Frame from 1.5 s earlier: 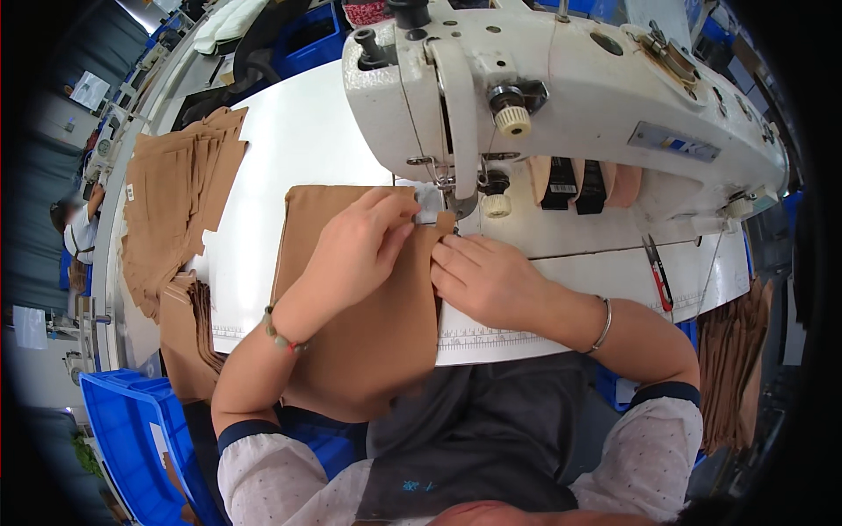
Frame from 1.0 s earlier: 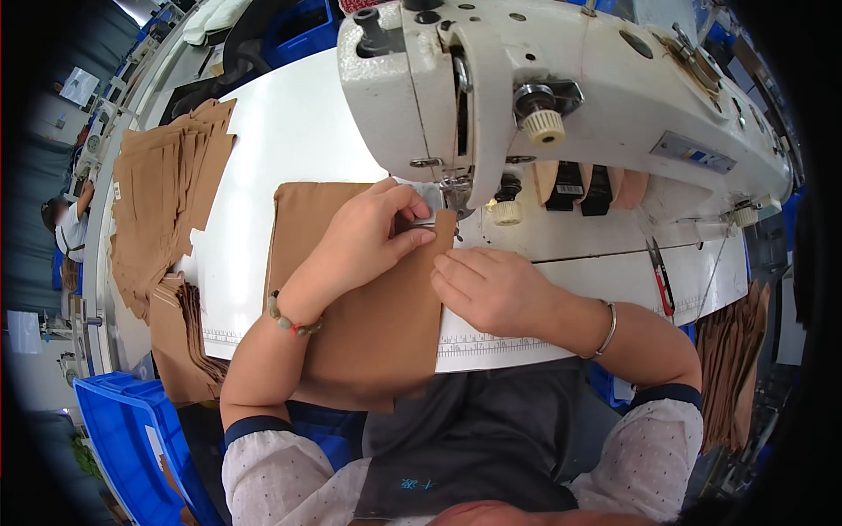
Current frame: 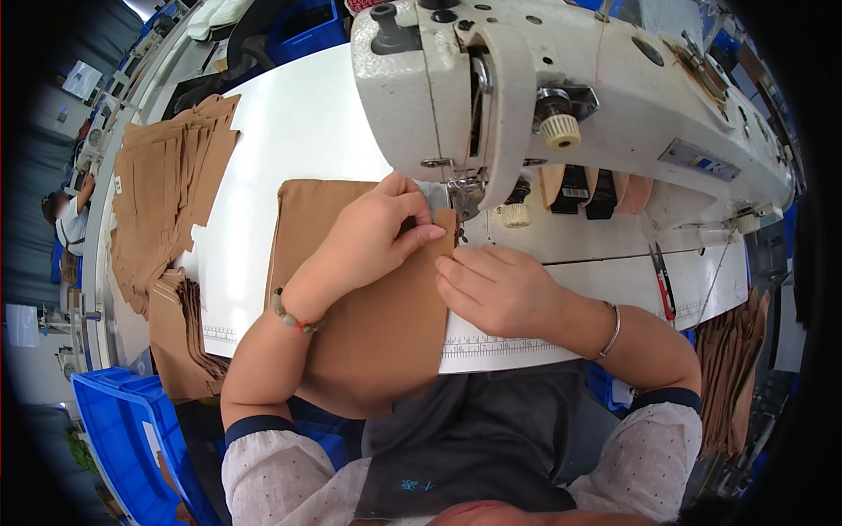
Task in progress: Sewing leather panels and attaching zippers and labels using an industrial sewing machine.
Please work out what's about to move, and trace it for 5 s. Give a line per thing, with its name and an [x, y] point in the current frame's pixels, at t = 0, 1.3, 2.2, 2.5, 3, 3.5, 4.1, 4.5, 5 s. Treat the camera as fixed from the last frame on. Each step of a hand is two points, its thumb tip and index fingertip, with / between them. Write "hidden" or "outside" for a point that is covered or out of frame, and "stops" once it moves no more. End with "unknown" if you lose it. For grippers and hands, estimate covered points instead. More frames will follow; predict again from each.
brown fabric pouch panels: [363, 295] [359, 301] [367, 302] [368, 289] [366, 303] [376, 305] [373, 304] [376, 309] [374, 302]
left hand: [434, 234]/[417, 229] [427, 260]/[450, 227] [439, 247]/[456, 214] [444, 365]/[450, 327] [418, 419]/[429, 413] [433, 424]/[449, 414] [431, 419]/[436, 413] [275, 329]/[255, 318] [284, 321]/[271, 327]
right hand: [464, 295]/[457, 282] [457, 281]/[453, 273] [471, 268]/[466, 258] [460, 364]/[478, 349] [443, 377]/[447, 363] [451, 428]/[449, 436] [454, 437]/[456, 433] [460, 440]/[466, 438] [463, 441]/[470, 439]

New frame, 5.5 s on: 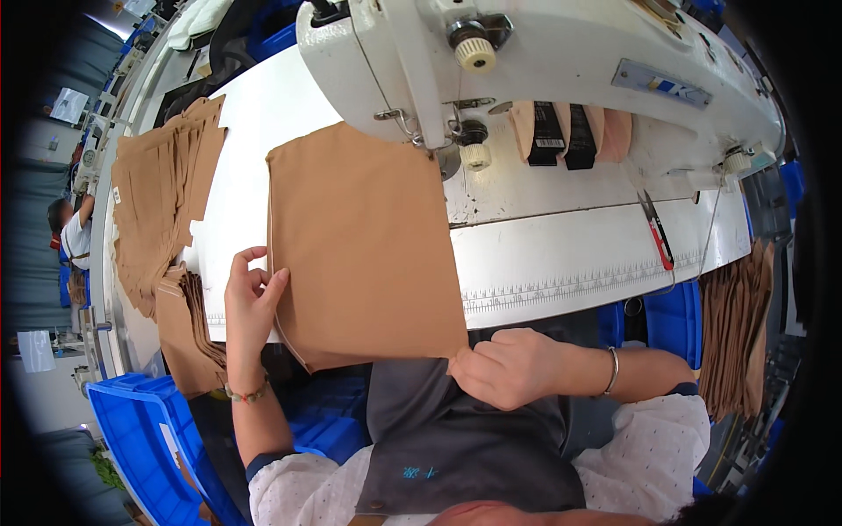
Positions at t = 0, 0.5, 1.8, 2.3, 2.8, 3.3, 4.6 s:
brown fabric pouch panels: [363, 247] [358, 225] [329, 158] [331, 162] [316, 139] [301, 125] [329, 237]
left hand: [283, 269]/[267, 254] [282, 221]/[266, 205] [391, 212]/[414, 186] [399, 229]/[423, 202] [393, 190]/[417, 172] [378, 160]/[392, 145] [422, 177]/[419, 173]
right hand: [468, 366]/[472, 366] [465, 321]/[470, 318] [449, 221]/[451, 215] [469, 226]/[456, 222] [461, 196]/[459, 189] [459, 197]/[467, 196] [453, 254]/[447, 243]

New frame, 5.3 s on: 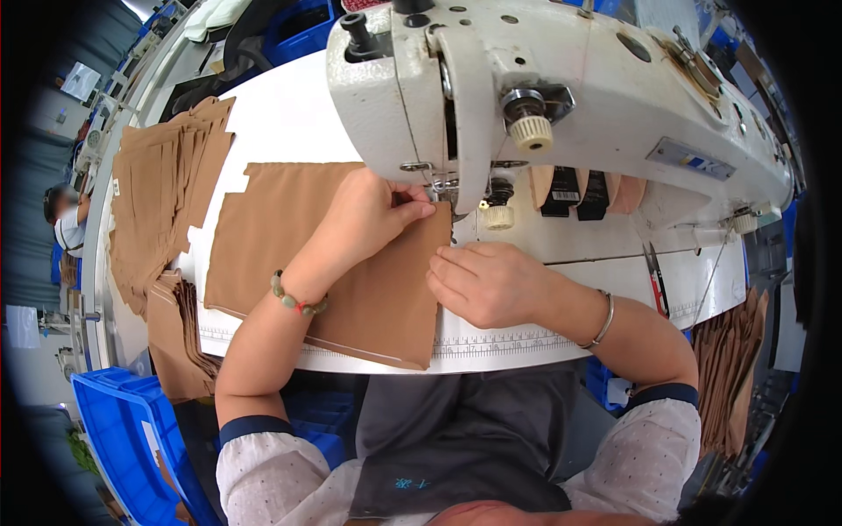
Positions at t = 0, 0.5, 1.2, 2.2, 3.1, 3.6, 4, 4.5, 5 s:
left hand: [424, 211]/[416, 204] [426, 199]/[419, 191] [427, 192]/[427, 176] [410, 347]/[410, 354] [417, 356]/[415, 359] [413, 360]/[412, 361] [415, 358]/[410, 361] [426, 346]/[434, 326] [430, 292]/[433, 250]
right hand: [454, 290]/[448, 279] [460, 291]/[446, 273] [461, 281]/[455, 268] [456, 352]/[448, 341] [465, 355]/[449, 342] [466, 356]/[451, 344] [460, 357]/[450, 346] [460, 361]/[462, 353] [461, 350]/[468, 346]

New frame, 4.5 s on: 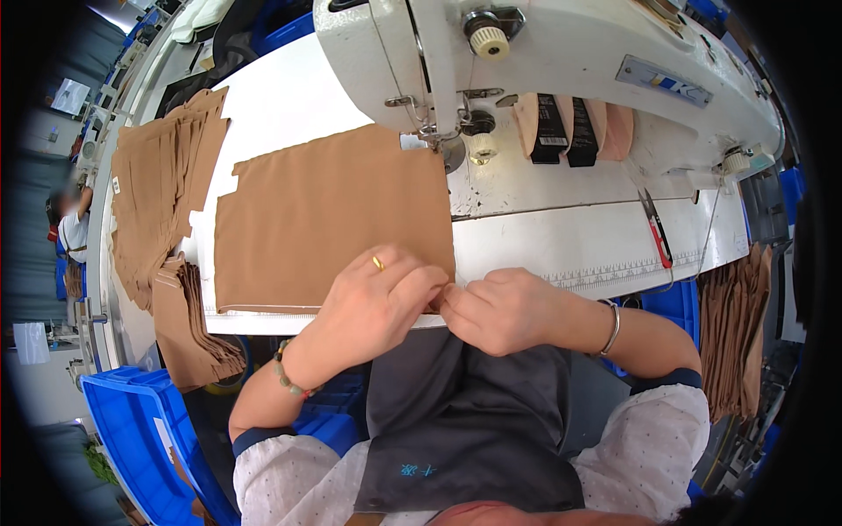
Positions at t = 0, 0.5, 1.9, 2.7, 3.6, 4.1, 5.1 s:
brown fabric pouch panels: [337, 221] [332, 214] [313, 152] [311, 153] [315, 155] [296, 148] [300, 217]
left hand: [428, 301]/[434, 280] [429, 250]/[429, 207] [420, 200]/[413, 192] [417, 205]/[420, 196] [415, 215]/[425, 200] [408, 183]/[421, 167] [322, 260]/[300, 257]
right hand: [464, 316]/[465, 307] [464, 305]/[470, 300] [459, 189]/[448, 180] [459, 197]/[456, 195] [469, 212]/[466, 210] [459, 191]/[460, 186] [425, 283]/[445, 248]

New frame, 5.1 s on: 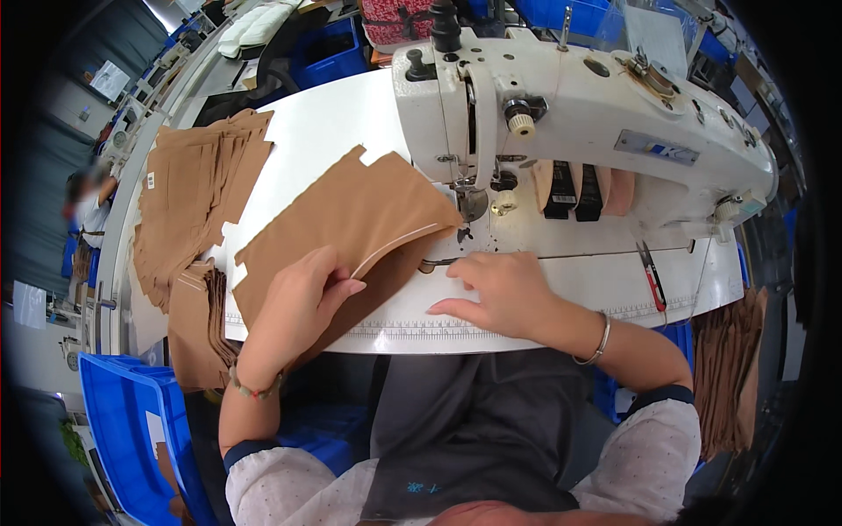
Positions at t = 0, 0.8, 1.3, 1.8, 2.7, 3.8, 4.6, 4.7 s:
brown fabric pouch panels: [339, 243] [399, 331] [394, 353] [396, 367] [363, 262] [363, 251] [374, 229] [366, 233]
left hand: [354, 284]/[335, 279] [387, 267]/[367, 247] [368, 282]/[369, 288] [369, 284]/[371, 287] [442, 216]/[440, 211] [430, 205]/[430, 180] [430, 279]/[444, 250] [434, 273]/[451, 240]
right hand: [443, 316]/[463, 287] [453, 389]/[447, 364] [450, 300]/[455, 307] [459, 332]/[449, 318] [463, 297]/[468, 289] [471, 277]/[460, 261] [470, 284]/[462, 267] [472, 289]/[466, 269]

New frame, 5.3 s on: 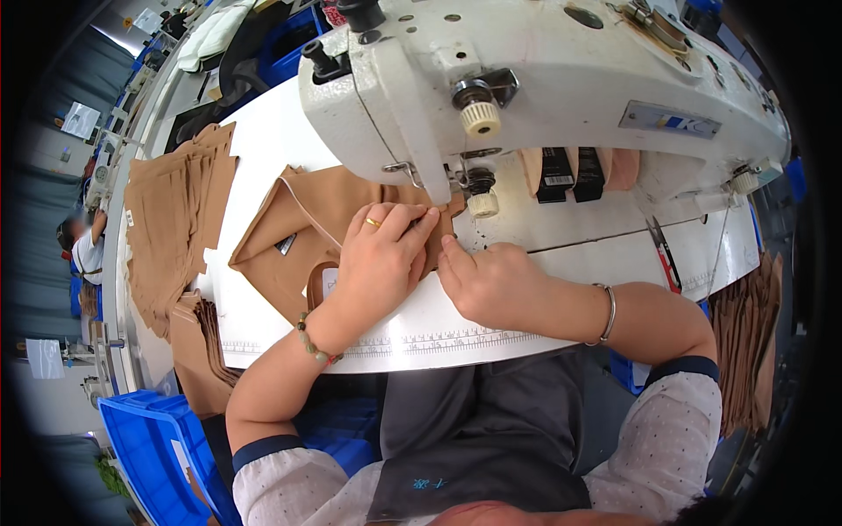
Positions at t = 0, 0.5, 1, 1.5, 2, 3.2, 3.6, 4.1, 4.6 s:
brown fabric pouch panels: [329, 237] [303, 217] [298, 213] [267, 190] [316, 238] [341, 299] [341, 299] [188, 387] [348, 285]
left hand: [418, 242]/[434, 213] [407, 200]/[409, 193] [405, 188]/[399, 185] [191, 178]/[190, 183] [339, 330]/[327, 289] [317, 292]/[301, 291] [313, 297]/[311, 291] [113, 352]/[115, 349] [412, 213]/[409, 208]
right hand: [462, 278]/[455, 258] [458, 252]/[445, 228] [456, 254]/[443, 228] [451, 250]/[437, 225] [455, 239]/[446, 222] [417, 329]/[392, 294] [418, 315]/[415, 303] [265, 436]/[238, 419] [449, 298]/[455, 296]

